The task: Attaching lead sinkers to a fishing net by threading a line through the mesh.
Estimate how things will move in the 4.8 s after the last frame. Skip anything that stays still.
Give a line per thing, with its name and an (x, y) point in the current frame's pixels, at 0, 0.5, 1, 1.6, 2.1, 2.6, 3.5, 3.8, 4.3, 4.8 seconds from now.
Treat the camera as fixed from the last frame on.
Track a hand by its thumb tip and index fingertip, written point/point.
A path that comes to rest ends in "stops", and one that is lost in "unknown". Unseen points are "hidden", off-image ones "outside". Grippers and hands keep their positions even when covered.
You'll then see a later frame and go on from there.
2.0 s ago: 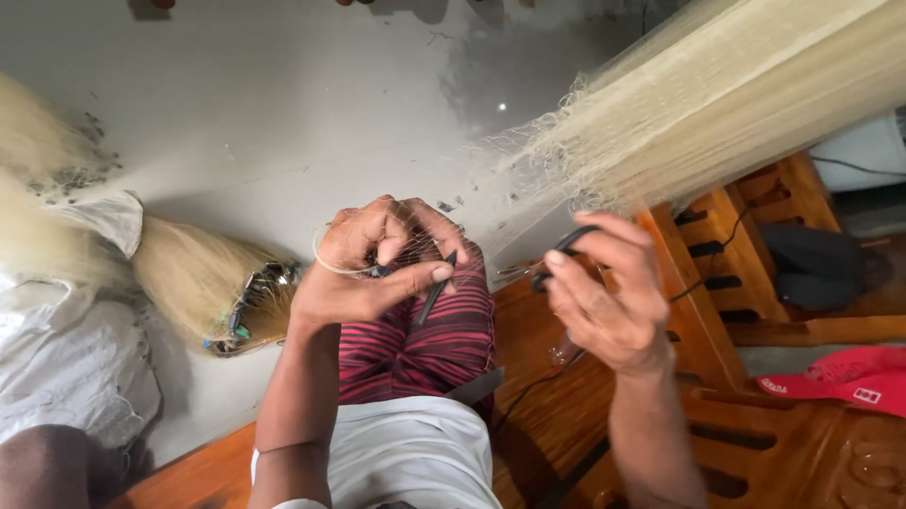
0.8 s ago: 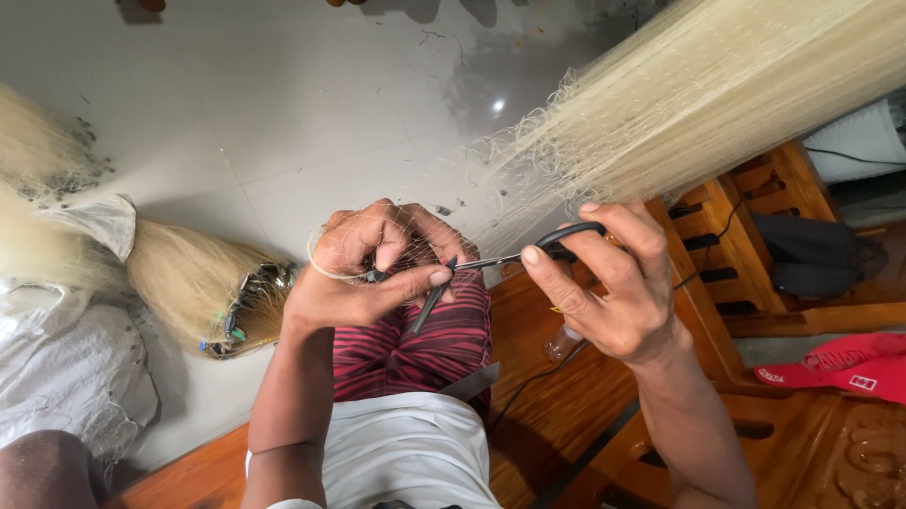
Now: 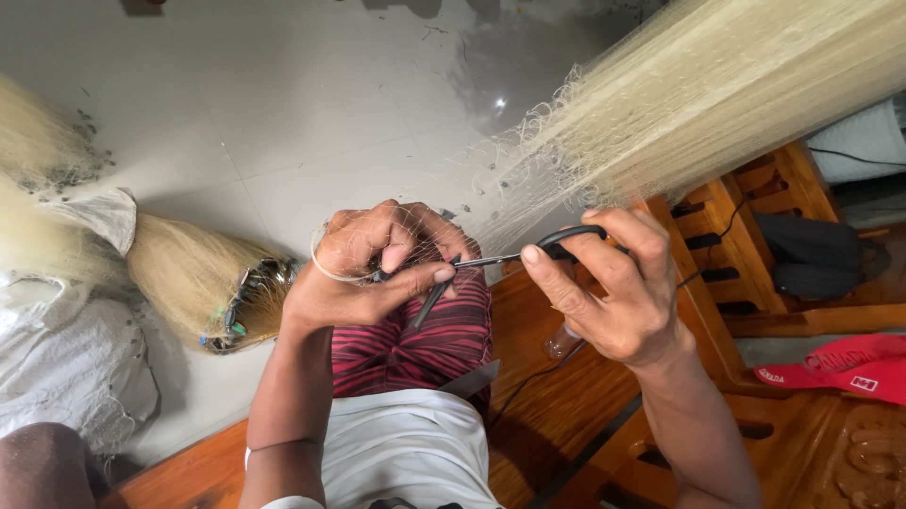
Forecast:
black-handled scissors: (527, 253) (528, 258) (537, 257) (502, 258) (496, 258) (542, 262) (516, 395) (513, 410) stops
thin black netting needle: (432, 296) (436, 295) (418, 290) (415, 290) (414, 291) (416, 273) (295, 124) (270, 106) (306, 164) (394, 211)
cream fishing net with lead sinkers: (679, 113) (681, 113) (685, 116) (668, 111) (663, 112) (667, 103) (708, 79) (693, 106) (711, 99) (711, 119)
left hand: (464, 270)/(401, 275) (473, 270)/(403, 270) (436, 255)/(370, 244) (445, 261)/(374, 249) (446, 265)/(376, 253) (424, 236)/(366, 238) (297, 68)/(252, 67) (266, 54)/(217, 46) (296, 115)/(242, 117) (299, 137)/(260, 145)
right hand: (557, 250)/(523, 257) (559, 258)/(527, 256) (552, 254)/(542, 246) (516, 256)/(506, 247) (513, 258)/(501, 249) (533, 274)/(549, 249) unknown

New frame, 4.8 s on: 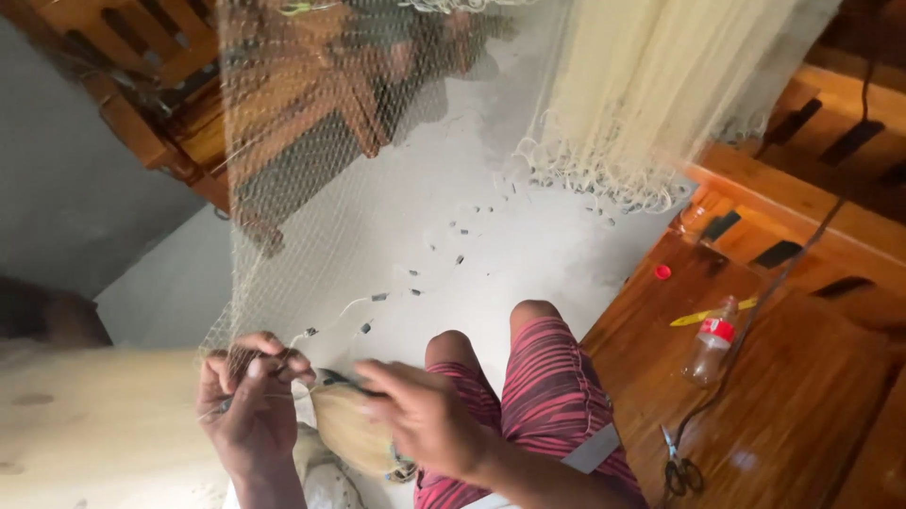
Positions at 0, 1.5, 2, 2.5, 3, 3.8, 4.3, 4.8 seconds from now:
thin black netting needle: (347, 383) (501, 314) (683, 399) (726, 438) (712, 430) (848, 452) (733, 433) (716, 428)
cream fishing net with lead sinkers: (616, 106) (614, 103) (608, 137) (604, 126) (629, 137) (639, 163) (635, 148) (623, 138)
left hand: (262, 370)/(239, 393) (294, 408)/(272, 414) (360, 363)/(352, 357) (412, 338)/(412, 332) (425, 343)/(426, 336) (431, 374)/(401, 358) (422, 378)/(398, 360) (419, 381)/(398, 362)
right hand: (367, 402)/(361, 366) (489, 300)/(470, 291) (675, 381)/(666, 378) (717, 417)/(703, 411) (693, 412)/(680, 404) (847, 434)/(835, 428) (730, 414)/(716, 405) (714, 412)/(700, 405)

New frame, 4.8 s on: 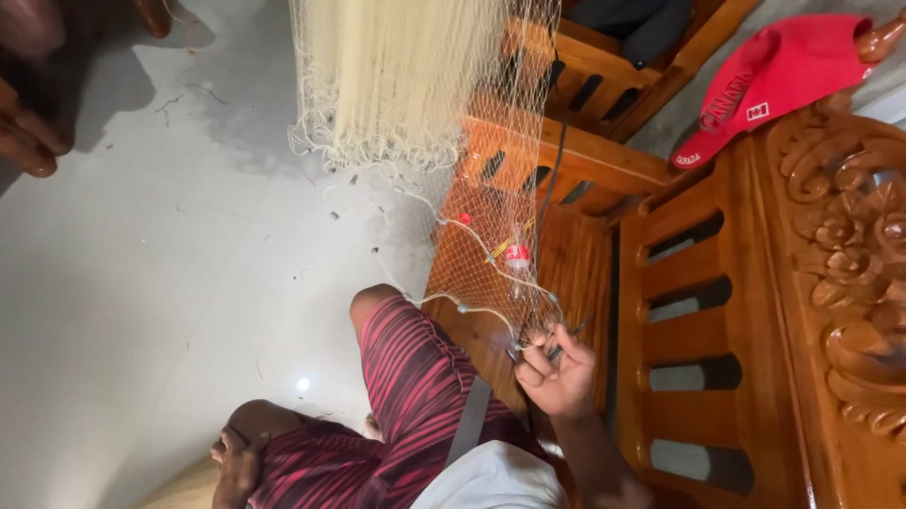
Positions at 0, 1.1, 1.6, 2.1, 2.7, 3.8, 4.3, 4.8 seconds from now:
thin black netting needle: (566, 341) (538, 343) (370, 494) (501, 372) (386, 391) (460, 309) (529, 243) (529, 281)
cream fishing net with lead sinkers: (411, 99) (404, 85) (405, 22) outside outside outside (425, 44) outside
left hand: (266, 435)/(225, 429) (271, 429)/(228, 428) (363, 390)/(350, 376) (280, 308)/(220, 212) outside (165, 287)/(250, 279) (325, 219)/(370, 233) (335, 223)/(335, 213)
right hand: (559, 328)/(551, 328) (526, 342)/(516, 341) (373, 433)/(330, 432) (460, 374)/(422, 379) (355, 392)/(334, 406) (434, 297)/(423, 307) (512, 233)/(500, 229) (508, 271)/(498, 271)

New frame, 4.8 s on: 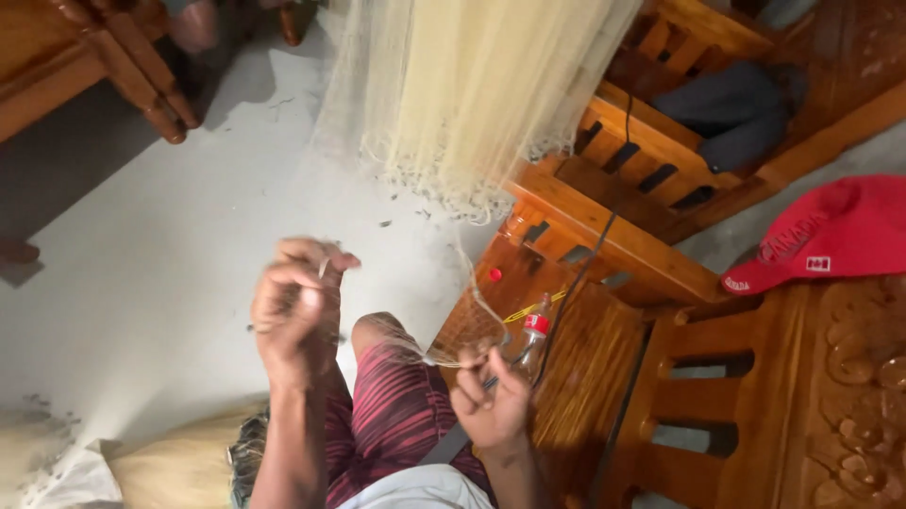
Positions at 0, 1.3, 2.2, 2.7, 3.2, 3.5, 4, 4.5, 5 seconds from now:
black-handled scissors: hidden hidden hidden (524, 433) (529, 447) (525, 441) (532, 377) (345, 408) (284, 384)
thin black netting needle: (507, 370) (480, 354) (466, 370) stops
cream fishing net with lead sinkers: (474, 113) (389, 152) (324, 133) (398, 161) (398, 161) (355, 129) (330, 112) (368, 112) (384, 119)
left hand: (320, 294)/(321, 287) (163, 410)/(144, 409) (209, 375)/(141, 407) (157, 357)/(173, 333) (122, 334)/(66, 331) (116, 324)/(48, 345) (152, 325)/(43, 344) (163, 314)/(62, 337) (203, 314)/(114, 338)
right hand: (494, 353)/(482, 352) (453, 358)/(454, 359) (507, 380)/(512, 369) (541, 433)/(534, 420) (531, 461)/(543, 441) (519, 446)/(524, 459) (520, 400)/(520, 385) (313, 461)/(276, 412) (253, 439)/(224, 393)

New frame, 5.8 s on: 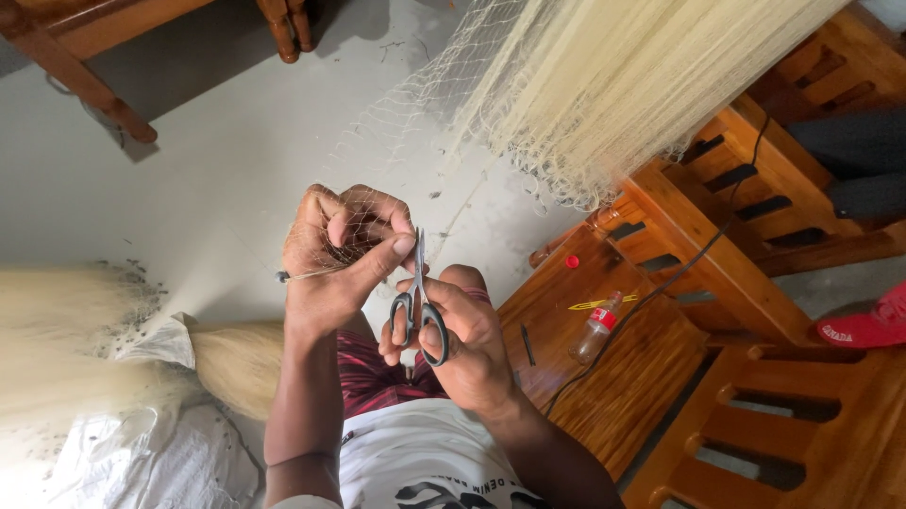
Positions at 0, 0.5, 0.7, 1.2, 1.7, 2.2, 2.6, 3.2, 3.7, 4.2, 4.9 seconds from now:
black-handled scissors: (419, 300) (420, 303) (420, 304) (449, 329) (440, 320) (439, 305) (434, 306) (434, 309) (436, 306) (430, 312) (501, 311)
cream fishing net with lead sinkers: (623, 85) (615, 89) (617, 90) (612, 90) (627, 94) (627, 95) (607, 103) (609, 101) (605, 99) (598, 103) (613, 91)
left hand: (416, 241)/(357, 242) (416, 241)/(360, 245) (416, 243)/(360, 250) (399, 252)/(328, 248) (426, 254)/(345, 235) (413, 258)/(337, 253) (413, 271)/(336, 267) (411, 272)/(333, 270) (412, 274)/(354, 274) (407, 278)/(331, 280) (372, 229)/(322, 242)
right hand: (419, 332)/(397, 284) (424, 333)/(407, 285) (421, 335)/(408, 289) (442, 349)/(451, 302) (436, 346)/(452, 294) (445, 320)/(465, 278) (442, 322)/(463, 277) (447, 318)/(467, 278) (450, 313)/(471, 279) (448, 321)/(466, 282) (503, 310)/(522, 283)

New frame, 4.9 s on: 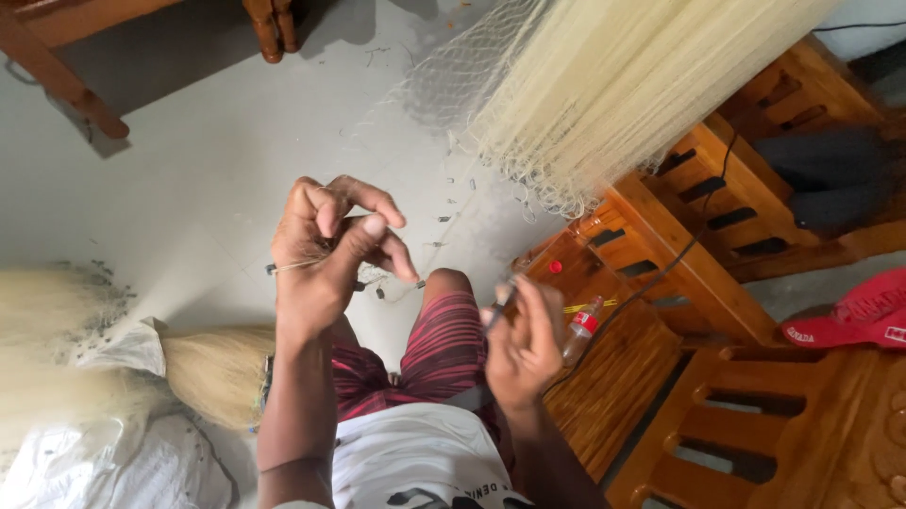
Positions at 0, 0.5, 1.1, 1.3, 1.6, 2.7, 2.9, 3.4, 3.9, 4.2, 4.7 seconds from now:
black-handled scissors: (501, 304) (536, 430) (529, 435) stops
cream fishing net with lead sinkers: (616, 92) (591, 92) (609, 67) (613, 69) (651, 44) (604, 68) (602, 78) (594, 113) (573, 130) (584, 77) (572, 52)
left hand: (378, 220)/(328, 232) (369, 187)/(346, 200) (363, 183)/(394, 166) (381, 193)/(428, 205) (378, 192)/(417, 200) (403, 246)/(347, 252) (405, 255)/(349, 257) (375, 270)/(337, 253) (377, 256)/(334, 248) (372, 250)/(318, 249) (380, 248)/(323, 248)
right hand: (498, 306)/(517, 279) (541, 427)/(538, 429) (524, 396)/(528, 400) (421, 358)/(377, 330) (497, 266)/(486, 242) (453, 317)/(449, 311) (448, 312)/(443, 308) (431, 335)/(402, 321) (525, 350)/(528, 346) (513, 341)/(515, 352) (517, 339)/(520, 336)

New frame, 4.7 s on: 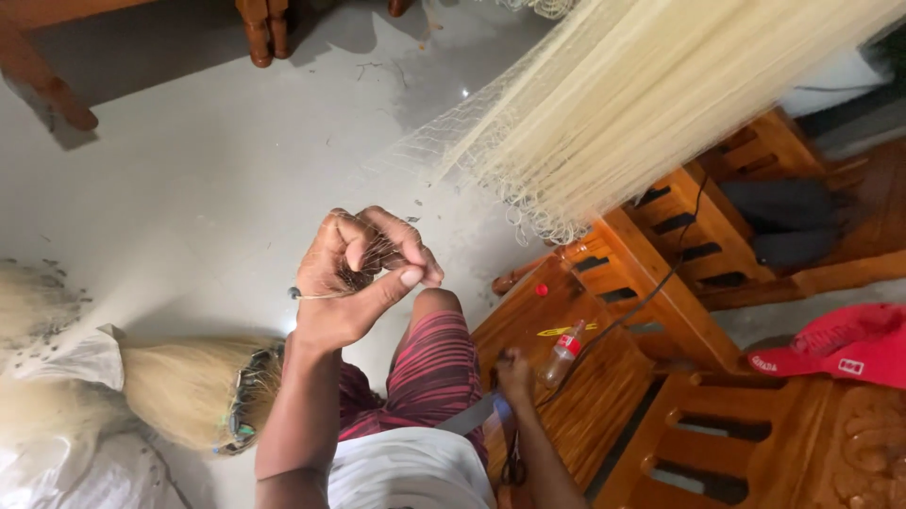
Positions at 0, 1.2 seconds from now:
thin black netting needle: (498, 370) (457, 302)
cream fishing net with lead sinkers: (630, 106) (648, 89)
left hand: (423, 271)/(367, 268) (381, 255)/(343, 235)
right hand: (504, 362)/(506, 359) (454, 261)/(447, 267)

